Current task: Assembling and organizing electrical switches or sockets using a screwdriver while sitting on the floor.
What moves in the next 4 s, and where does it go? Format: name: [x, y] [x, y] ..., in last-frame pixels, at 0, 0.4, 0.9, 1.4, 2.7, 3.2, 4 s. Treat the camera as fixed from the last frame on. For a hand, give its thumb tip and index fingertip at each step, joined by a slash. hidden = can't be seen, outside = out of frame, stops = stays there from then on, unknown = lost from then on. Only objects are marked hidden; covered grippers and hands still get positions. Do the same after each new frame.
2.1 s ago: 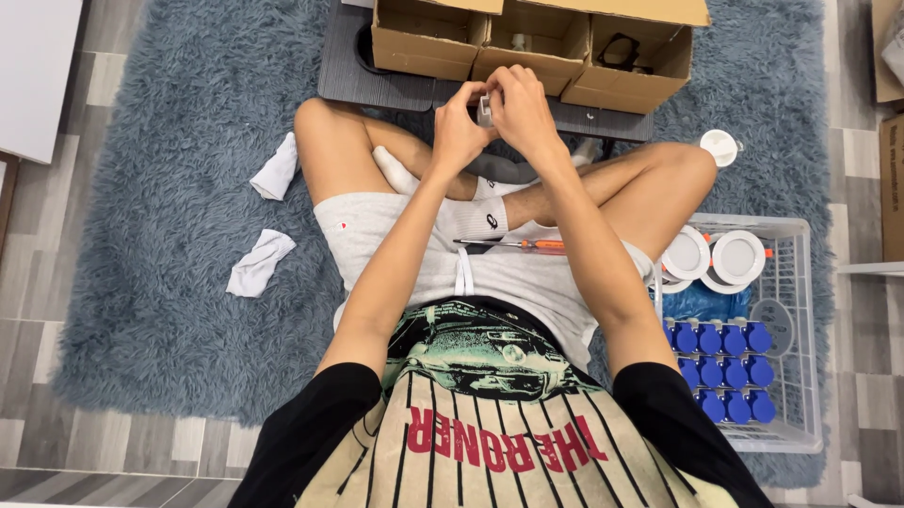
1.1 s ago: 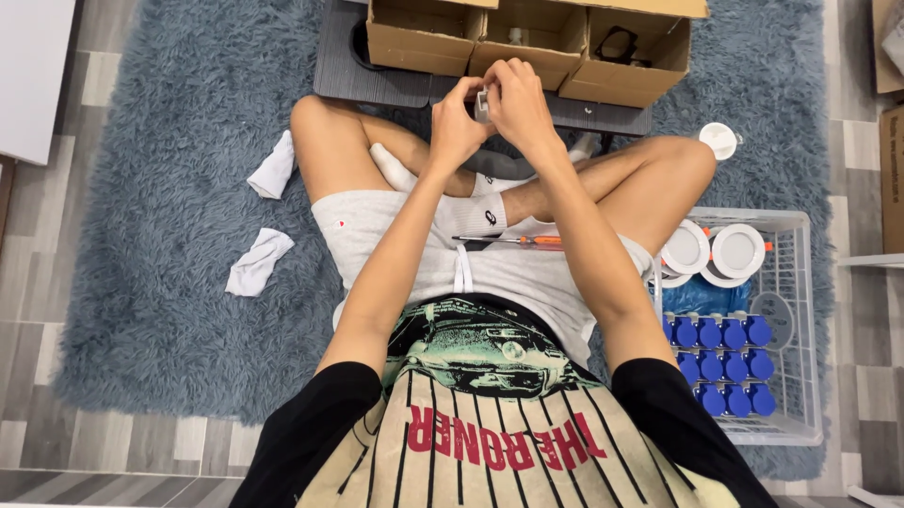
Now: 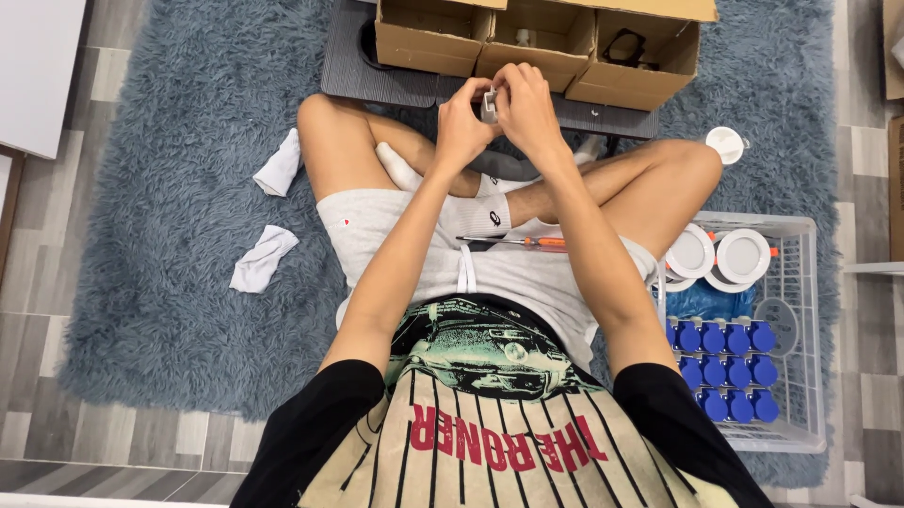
white plastic socket housing: [489, 106] [492, 105] [489, 100] [487, 83] [488, 63] [488, 78] [487, 87]
left hand: [507, 125]/[494, 86] [510, 124]/[492, 86] [502, 125]/[485, 83] [497, 106]/[486, 51] [496, 91]/[490, 45] [501, 108]/[490, 60] [498, 118]/[490, 72]
right hand: [499, 89]/[496, 85] [505, 94]/[501, 88] [533, 88]/[528, 82] [528, 81]/[528, 72] [498, 52]/[491, 41] [493, 56]/[487, 54] [495, 61]/[489, 61]

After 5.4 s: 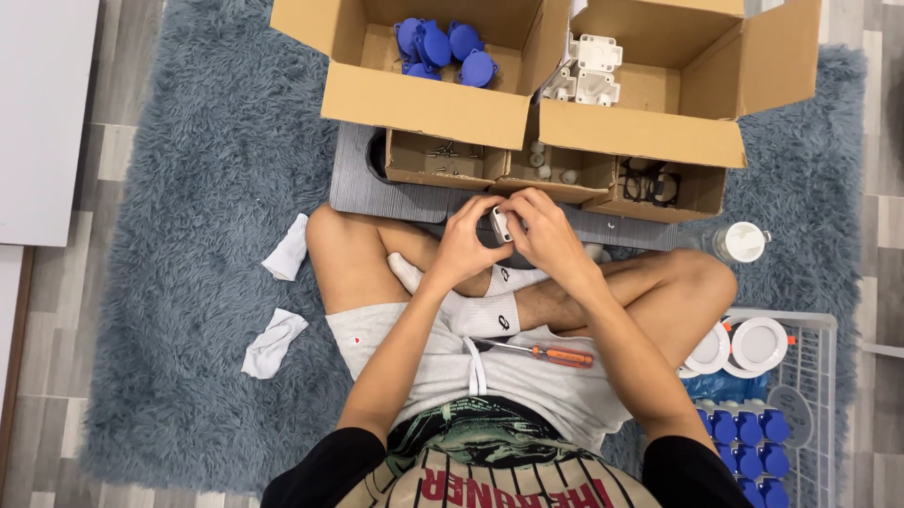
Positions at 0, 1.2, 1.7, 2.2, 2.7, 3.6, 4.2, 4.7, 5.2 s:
white plastic socket housing: [501, 226] [514, 216] [514, 213] [511, 214] [492, 241] [320, 239] [93, 319] [502, 243] [511, 234]
left hand: [511, 247]/[505, 203] [512, 242]/[506, 198] [513, 238]/[505, 196] [507, 243]/[502, 199] [492, 265]/[480, 215] [321, 240]/[318, 218] [97, 304]/[73, 299] [513, 253]/[505, 223] [495, 249]/[503, 206]
right hand: [509, 212]/[502, 212] [540, 216]/[535, 213] [538, 219]/[532, 218] [541, 220]/[535, 217] [547, 221]/[539, 218] [733, 275]/[745, 305] [840, 350]/[823, 383] [555, 262]/[526, 201] [512, 267]/[523, 206]

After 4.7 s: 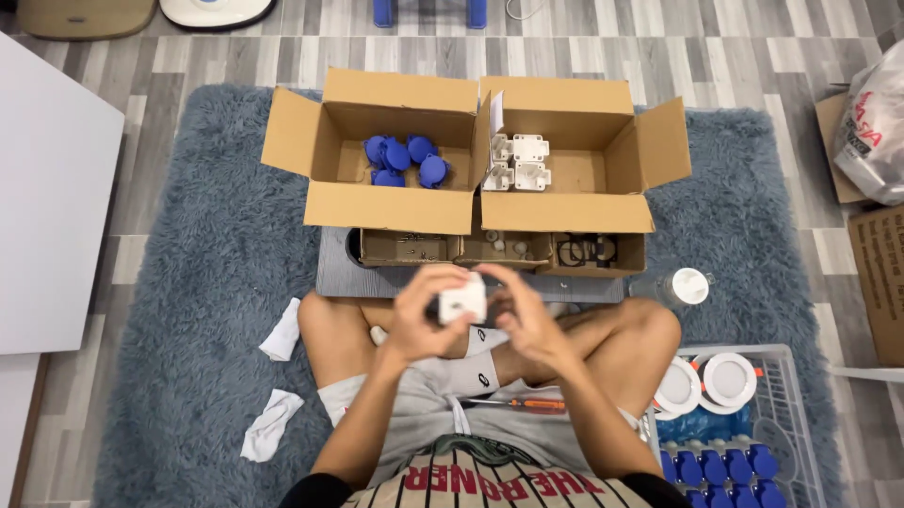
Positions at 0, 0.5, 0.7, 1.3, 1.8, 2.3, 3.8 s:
white plastic socket housing: [462, 301] [474, 292] [471, 286] [464, 298] [489, 301] [504, 309] [487, 301]
left hand: [472, 309]/[462, 284] [461, 307]/[466, 268] [467, 310]/[464, 271] [456, 335]/[459, 276] [482, 330]/[479, 270] [506, 316]/[505, 286] [481, 329]/[472, 273]
right hand: [509, 312]/[484, 262] [477, 321]/[481, 267] [479, 317]/[484, 266] [469, 324]/[471, 288] [503, 321]/[511, 278] [515, 339]/[516, 286] [494, 329]/[495, 277]

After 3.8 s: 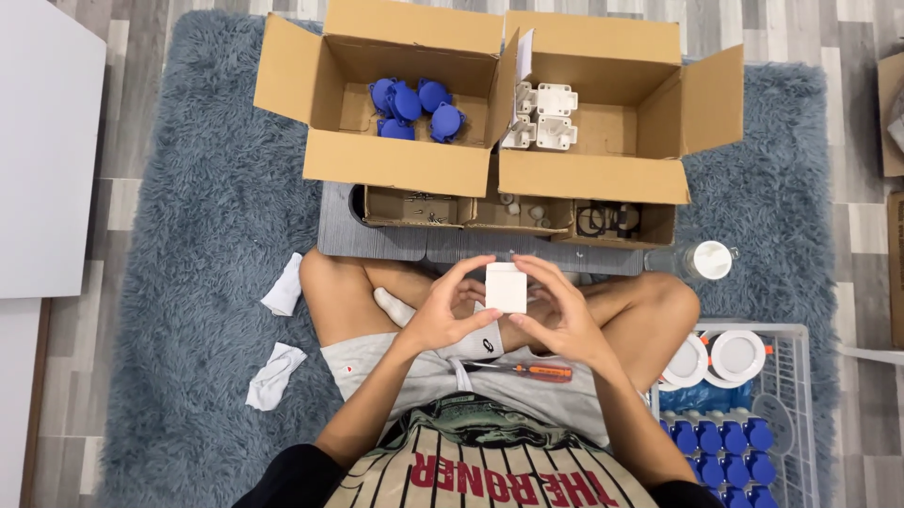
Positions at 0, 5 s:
white plastic socket housing: [506, 288] [569, 126]
left hand: [497, 317]/[491, 257] [539, 323]/[537, 301]
right hand: [510, 319]/[516, 265] [809, 434]/[841, 424]

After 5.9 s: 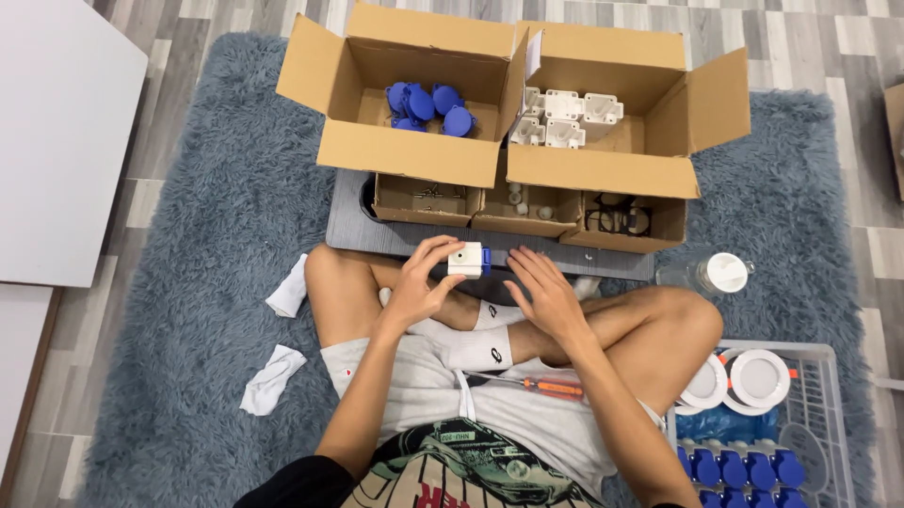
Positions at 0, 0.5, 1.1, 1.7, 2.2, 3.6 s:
white socket with blue cap: [469, 260] [479, 257] [481, 258] [488, 255] stops
left hand: [463, 276]/[464, 245] [469, 260]/[479, 244] [483, 255]/[472, 250] [499, 258]/[487, 245] [493, 254]/[480, 247] [504, 239]/[500, 232]
right hand: [506, 279]/[509, 257] [529, 271]/[529, 258] [509, 264]/[510, 246] [488, 269]/[500, 242] stops

